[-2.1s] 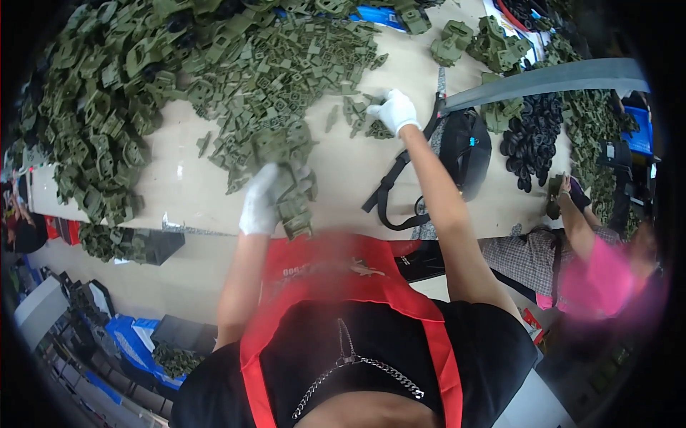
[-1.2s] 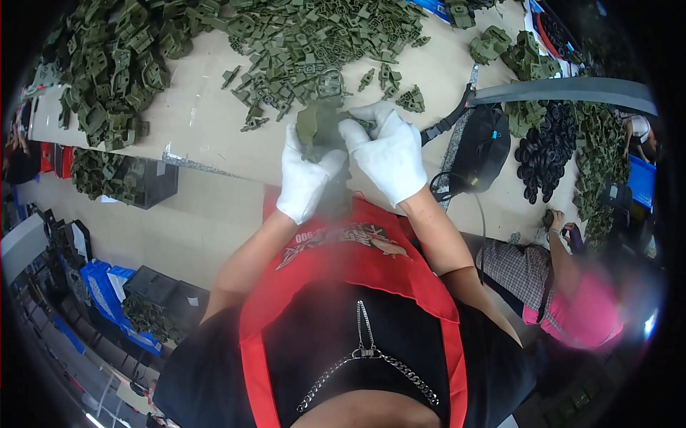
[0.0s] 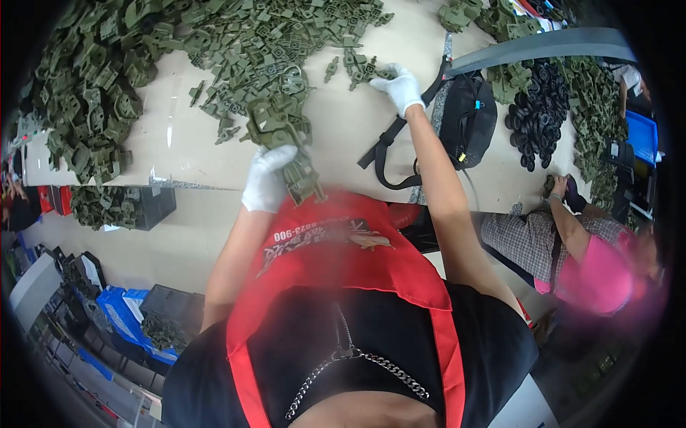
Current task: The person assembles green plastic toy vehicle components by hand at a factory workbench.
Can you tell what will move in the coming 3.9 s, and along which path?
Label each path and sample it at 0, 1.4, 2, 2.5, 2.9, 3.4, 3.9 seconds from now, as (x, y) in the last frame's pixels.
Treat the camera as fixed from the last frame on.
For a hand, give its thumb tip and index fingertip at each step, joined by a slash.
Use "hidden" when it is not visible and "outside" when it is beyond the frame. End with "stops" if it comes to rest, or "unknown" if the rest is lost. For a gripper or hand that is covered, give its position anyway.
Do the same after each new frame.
green toy vehicle body shell: (285, 148) (264, 175) (248, 162) (267, 152) (258, 160) (231, 138) (303, 178)
green toy vehicle chassis piece: (294, 91) (294, 91) (341, 100) (331, 123) (275, 151) (248, 149) (310, 175)
small green plastic fitting: (384, 75) (295, 207) hidden hidden hidden hidden hidden
left hand: (291, 149)/(302, 134) (290, 195)/(289, 172) (246, 154)/(246, 140) (228, 147)/(263, 122) (234, 178)/(282, 121) (223, 134)/(245, 102) (257, 192)/(237, 154)
right hand: (375, 80)/(384, 69) (308, 193)/(312, 186) (330, 112)/(348, 106) (333, 109)/(332, 92) (292, 136)/(280, 126) (274, 142)/(280, 84) (329, 181)/(327, 134)

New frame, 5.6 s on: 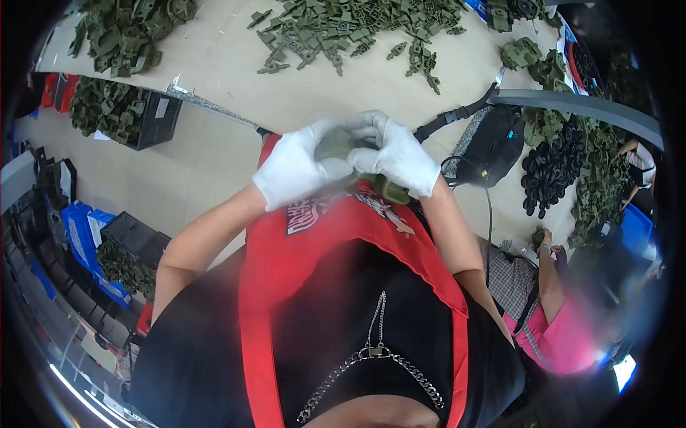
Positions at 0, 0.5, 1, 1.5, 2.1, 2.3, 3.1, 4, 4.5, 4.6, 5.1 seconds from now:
green toy vehicle body shell: (359, 160) (363, 98) (402, 80) (514, 49) outside hidden hidden hidden hidden hidden hidden
green toy vehicle chassis piece: (354, 153) (364, 93) (401, 75) (514, 46) outside hidden hidden hidden hidden hidden hidden
green toy jeep body: hidden hidden hidden hidden outside outside outside outside (352, 26) (354, 19) (321, 2)
left hand: (350, 164)/(348, 131) (341, 75)/(354, 93) (375, 68)/(373, 38) outside outside outside outside (329, 21)/outside unknown
right hand: (349, 161)/(346, 126) (381, 120)/(395, 69) (393, 86)/(401, 87) (522, 68)/(520, 72) outside outside outside (349, 5)/outside (373, 66)/(370, 60) (369, 60)/(367, 54) (354, 37)/(354, 34)

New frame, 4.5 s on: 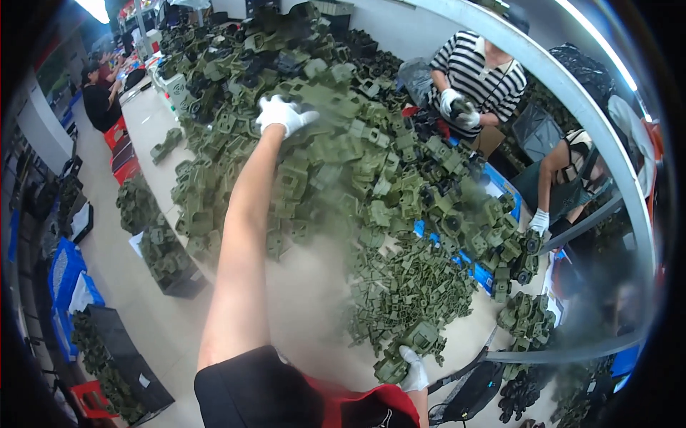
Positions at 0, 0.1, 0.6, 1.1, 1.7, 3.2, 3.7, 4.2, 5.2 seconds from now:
green toy jeep body: (407, 351) (410, 347) (398, 339) (406, 338) hidden (376, 356) (362, 366) (353, 365) hidden
left hand: (317, 118)/(295, 109) (327, 136)/(306, 122) (321, 189)/(310, 167) (313, 142)/(295, 130) (393, 353)/(422, 317) (384, 350)/(378, 313) (376, 364)/(359, 312) (368, 363)/(348, 316) (205, 218)/(203, 209)
right hand: (404, 351)/(402, 343) (402, 347)/(400, 339) (398, 331)/(396, 323) (402, 335)/(409, 322) (393, 334)/(407, 323) (383, 340)/(392, 316) (382, 368)/(392, 328) (377, 361)/(380, 333) (342, 249)/(346, 240)

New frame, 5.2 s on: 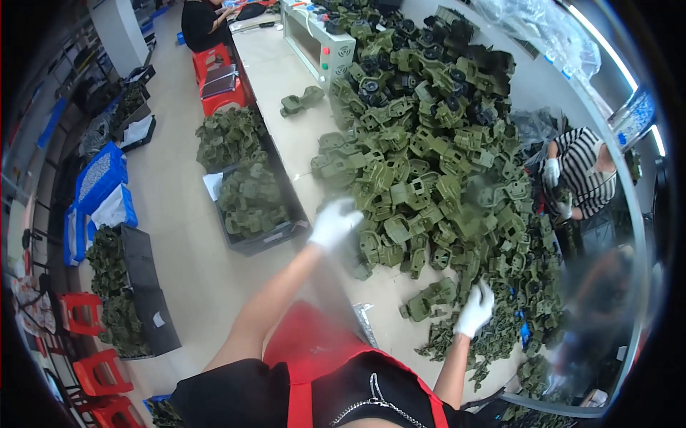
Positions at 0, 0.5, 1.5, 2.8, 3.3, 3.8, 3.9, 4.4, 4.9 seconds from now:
green toy jeep body: (302, 102) (302, 102) (302, 102) (302, 102) (302, 102) (302, 102) (302, 102) (278, 117) (301, 120)
pale machine with red and green buttons: (319, 43) (319, 43) (319, 43) (314, 40) (327, 41) (306, 41) (303, 37) (298, 36) (298, 36)
green toy jeep with black wheels: hidden (336, 25) (336, 25) (336, 25) (336, 25) (336, 25) (336, 25) (336, 25) (335, 3)
left hand: (360, 216)/(350, 201) (288, 151)/(269, 146) (339, 163)/(335, 161) (303, 47)/(305, 51) (323, 30)/(327, 37) (304, 33)/(307, 33) (293, 31)/(297, 30) (274, 113)/(265, 118) (296, 116)/(291, 116)
right hand: (476, 289)/(481, 282) (333, 84)/(344, 79) (496, 387)/(499, 398) (459, 297)/(462, 302) (335, 64)/(364, 63) (312, 71)/(334, 67) (301, 71)/(322, 69) (279, 47)/(295, 36) (343, 13)/(348, 11)

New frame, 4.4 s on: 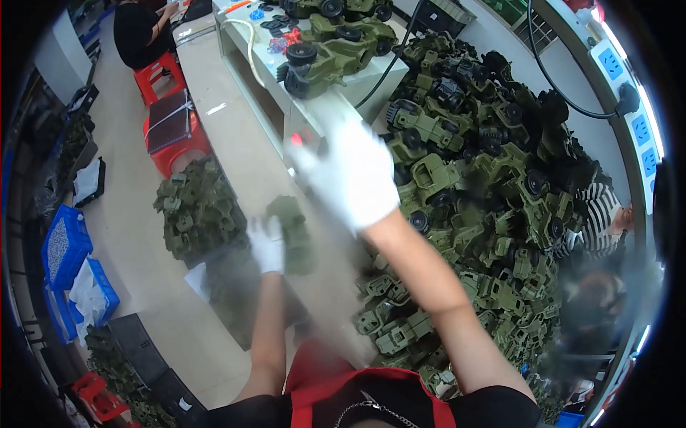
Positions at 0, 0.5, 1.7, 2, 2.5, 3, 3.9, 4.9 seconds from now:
green toy jeep body: (290, 235) (325, 236) hidden hidden hidden hidden hidden hidden
pale machine with red and green buttons: (305, 80) (305, 80) (297, 89) (289, 81) (278, 77) (281, 61) (290, 66) (290, 66)
green toy jeep with black wheels: (332, 58) (373, 18) hidden hidden hidden hidden hidden hidden
green toy jeep with black wheels: hidden hidden hidden hidden hidden hidden (417, 162) (540, 237)
left hand: (279, 219)/(264, 217) (314, 222)/(303, 216) (309, 188)/(272, 145) (295, 175)/(263, 137) (302, 168)/(261, 135) (262, 124)/(262, 108) (334, 184)/(313, 165) (441, 187)/(445, 149)
right hand: (292, 152)/(318, 113) (384, 38)/(389, 32) (297, 171)/(351, 139) (283, 160)/(334, 127) (279, 151)/(326, 115) (246, 113)/(293, 83) (387, 196)/(430, 178) (535, 243)/(557, 228)

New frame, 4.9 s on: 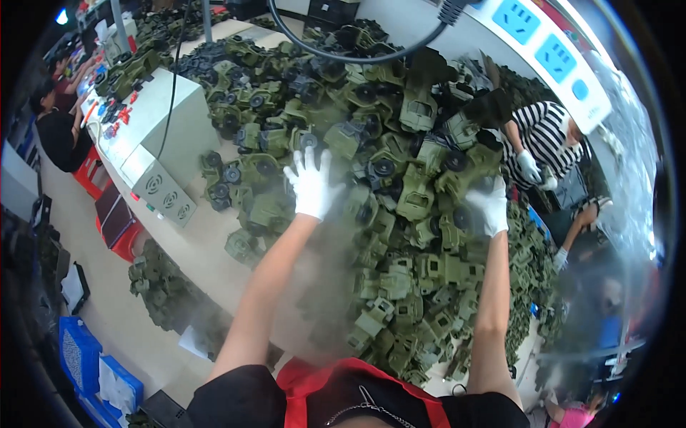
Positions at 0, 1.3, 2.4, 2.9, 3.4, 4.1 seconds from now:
green toy jeep with black wheels: hidden hidden (299, 152) (267, 68) hidden hidden
left hand: (338, 186)/(325, 149) (230, 107)/(248, 117) (279, 112)/(255, 103) (227, 112)/(221, 109) (305, 237)/(268, 214) (293, 188)/(287, 151)
right hand: (465, 197)/(487, 170) (340, 125)/(366, 111) (317, 146)/(338, 103) (266, 100)/(281, 61) (292, 167)/(291, 143) (346, 235)/(373, 205)

